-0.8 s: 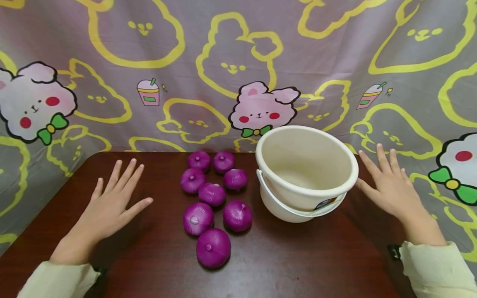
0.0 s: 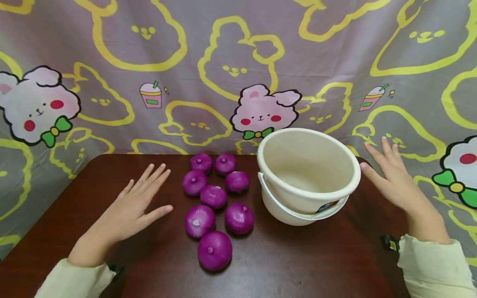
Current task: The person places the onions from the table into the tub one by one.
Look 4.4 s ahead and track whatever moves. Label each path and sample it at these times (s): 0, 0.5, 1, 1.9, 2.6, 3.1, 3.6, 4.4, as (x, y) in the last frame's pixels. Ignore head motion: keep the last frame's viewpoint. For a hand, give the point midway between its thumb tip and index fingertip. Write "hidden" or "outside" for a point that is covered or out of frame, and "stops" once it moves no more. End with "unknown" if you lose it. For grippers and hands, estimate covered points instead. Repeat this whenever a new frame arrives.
left hand: (171, 189) (187, 194) unknown
right hand: (366, 155) (365, 148) (348, 149) (332, 151) stops

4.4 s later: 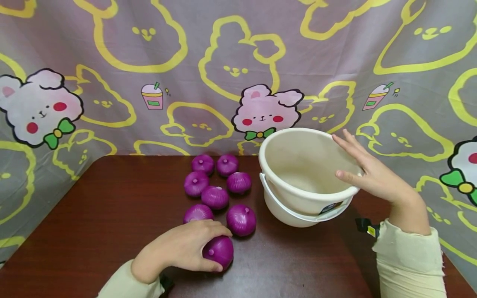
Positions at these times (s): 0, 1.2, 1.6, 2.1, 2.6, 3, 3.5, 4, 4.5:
purple onion: (218, 252) (216, 252) (215, 252) (212, 250) (208, 245) (202, 241) (196, 238) (196, 232) (202, 229)
left hand: (227, 253) (224, 253) (223, 254) (220, 252) (215, 246) (209, 242) (205, 238) (206, 232) (210, 231)
right hand: (335, 155) (350, 164) stops

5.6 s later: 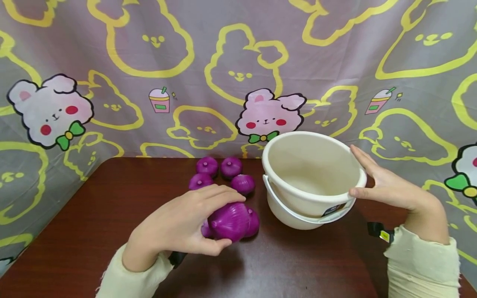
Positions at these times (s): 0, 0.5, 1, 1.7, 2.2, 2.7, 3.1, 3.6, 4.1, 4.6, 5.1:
purple onion: (229, 221) (241, 216) (248, 210) (257, 199) (269, 193) (282, 191) (293, 185) (295, 175) (302, 173) (307, 173) (311, 175)
left hand: (237, 224) (249, 220) (257, 214) (265, 199) (274, 190) (285, 185) (295, 180) (298, 170) (306, 169) (310, 169) (314, 171)

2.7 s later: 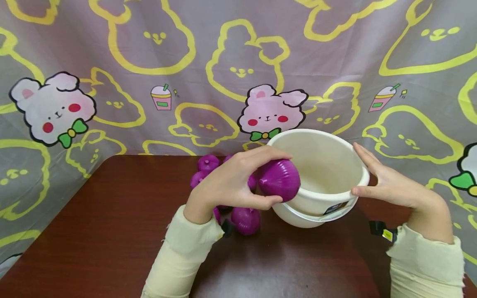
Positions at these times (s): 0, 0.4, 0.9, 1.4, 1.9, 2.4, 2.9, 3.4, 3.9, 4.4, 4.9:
purple onion: (279, 180) (290, 175) (293, 165) (300, 164) (306, 165) (311, 168) (298, 177) stops
left hand: (286, 181) (296, 176) (299, 166) (307, 165) (311, 165) (315, 168) (314, 169) (308, 164) (297, 158) (287, 160) (278, 165)

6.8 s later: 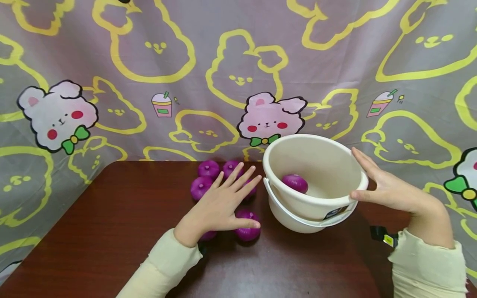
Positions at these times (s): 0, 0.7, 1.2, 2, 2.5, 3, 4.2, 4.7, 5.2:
left hand: (261, 200) (263, 211) (262, 218) (261, 226) (260, 226) (259, 227) (255, 228) (253, 229) unknown

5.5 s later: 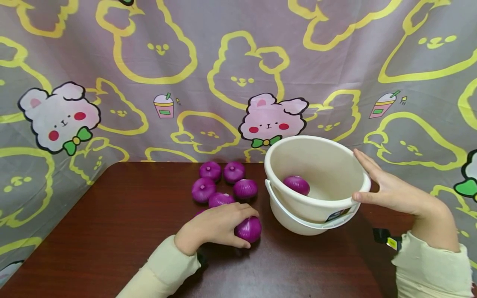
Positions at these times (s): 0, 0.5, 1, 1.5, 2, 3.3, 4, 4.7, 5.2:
purple onion: (247, 228) (246, 227) (245, 227) (243, 226) (242, 223) (236, 212) (231, 204) (232, 194) (236, 190)
left hand: (254, 232) (253, 231) (252, 231) (251, 229) (250, 227) (243, 216) (239, 209) (239, 198) (244, 194)

